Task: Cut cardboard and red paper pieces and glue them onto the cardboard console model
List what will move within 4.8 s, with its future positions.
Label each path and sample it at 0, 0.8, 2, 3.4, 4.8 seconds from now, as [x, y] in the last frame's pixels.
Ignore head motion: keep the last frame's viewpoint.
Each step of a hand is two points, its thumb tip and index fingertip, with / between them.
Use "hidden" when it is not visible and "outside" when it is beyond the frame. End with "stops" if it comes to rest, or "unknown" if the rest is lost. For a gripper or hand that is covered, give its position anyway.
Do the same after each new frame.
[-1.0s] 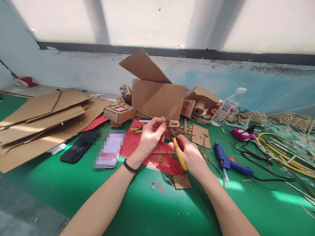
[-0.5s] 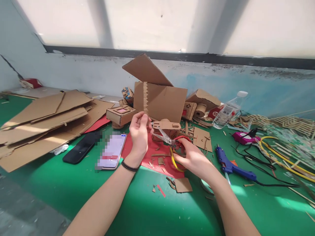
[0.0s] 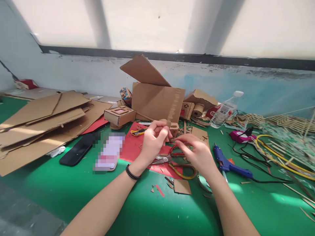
serrated cardboard strip: [173, 109] [184, 124] [177, 125] [170, 111] [157, 103]
left hand: [168, 127]/[166, 128] [180, 137]/[176, 139] [175, 133]/[166, 142] [168, 126]/[163, 122] [153, 118]/[152, 118]
right hand: [177, 143]/[175, 145] [182, 140]/[180, 143] [185, 147]/[183, 148] [182, 164]/[176, 158] [183, 158]/[174, 154]

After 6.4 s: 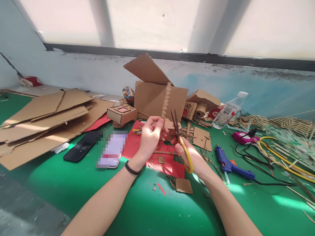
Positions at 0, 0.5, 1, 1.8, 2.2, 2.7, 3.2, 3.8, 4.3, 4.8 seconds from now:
scissors with red and yellow handles: [180, 139] [177, 140] [175, 141] stops
serrated cardboard strip: [166, 101] [182, 128] [180, 128] [179, 132] [180, 133] [180, 133] stops
left hand: [164, 119]/[162, 123] [165, 120]/[165, 123] [165, 121]/[160, 122] [164, 119]/[163, 127] [166, 119]/[164, 129] stops
right hand: [173, 144]/[172, 146] [173, 144]/[176, 156] [173, 146]/[174, 157] [171, 145]/[175, 154] stops

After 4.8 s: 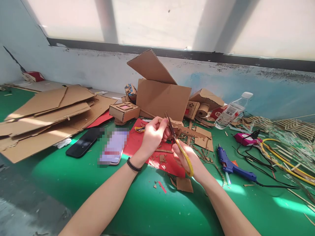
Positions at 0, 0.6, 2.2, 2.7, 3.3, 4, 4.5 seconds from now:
serrated cardboard strip: [185, 131] [186, 131] [184, 117] [178, 103] [180, 104] stops

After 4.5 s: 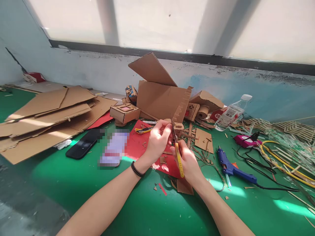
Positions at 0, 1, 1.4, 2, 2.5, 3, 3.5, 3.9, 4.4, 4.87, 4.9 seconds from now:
scissors with red and yellow handles: [177, 145] [210, 136] [201, 138] [184, 143] [213, 134] [207, 136] [182, 145] stops
serrated cardboard strip: [182, 106] [193, 118] [190, 120] [186, 121] [176, 111] [199, 118] [180, 119] [177, 118] [194, 136] stops
left hand: [171, 126]/[171, 129] [182, 134]/[181, 139] [183, 136]/[181, 142] [184, 141]/[181, 142] [175, 126]/[174, 131] [183, 134]/[179, 132] [163, 117]/[161, 116] [163, 117]/[162, 117] [174, 126]/[170, 124] stops
right hand: [169, 147]/[176, 152] [189, 137]/[193, 138] [185, 138]/[191, 140] [186, 148]/[187, 145] [196, 134]/[197, 135] [190, 136]/[191, 140] [176, 150]/[178, 157] [176, 149]/[180, 160] [175, 145]/[179, 155] stops

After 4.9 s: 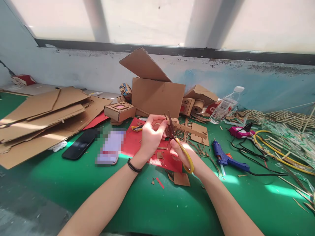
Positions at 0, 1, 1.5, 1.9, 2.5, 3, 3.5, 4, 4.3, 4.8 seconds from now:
scissors with red and yellow handles: [176, 139] [175, 139] [175, 139] [176, 139] [178, 138] [177, 140] [177, 140] [176, 140] [194, 130] [195, 132]
serrated cardboard strip: [186, 129] [184, 129] [186, 129] [191, 112] [184, 105] [178, 102] [176, 102] [170, 99] [175, 106] [187, 112]
left hand: [168, 121]/[164, 120] [168, 120]/[163, 120] [167, 121]/[164, 120] [169, 121]/[164, 121] [173, 125]/[170, 125] [173, 125]/[169, 125] [173, 125]/[171, 126] [169, 122]/[166, 122] [174, 126]/[170, 127] [180, 131]/[177, 135]

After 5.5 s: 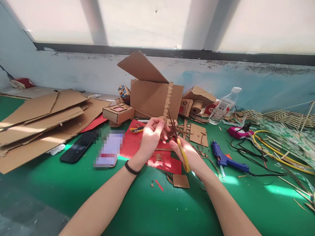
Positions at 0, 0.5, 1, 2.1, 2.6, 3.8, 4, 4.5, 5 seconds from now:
scissors with red and yellow handles: [178, 140] [176, 141] [176, 141] [176, 143] [176, 143] [186, 136] [187, 138] [179, 143] [181, 149]
serrated cardboard strip: [168, 102] [176, 107] [174, 107] [173, 104] [172, 104] [190, 115] [184, 117] [182, 119] [165, 104]
left hand: [166, 120]/[163, 124] [170, 125]/[167, 129] [170, 126]/[167, 130] [170, 126]/[168, 128] [171, 125]/[167, 128] [177, 131]/[174, 136] [178, 134]/[176, 136] [180, 139]/[175, 140] [166, 121]/[163, 126]
right hand: [168, 142]/[173, 148] [168, 143]/[174, 152] [168, 142]/[173, 152] [169, 141]/[177, 148] [167, 142]/[176, 149] [174, 139]/[178, 143] [176, 139]/[180, 144] [182, 145]/[182, 147] [184, 144]/[181, 146]

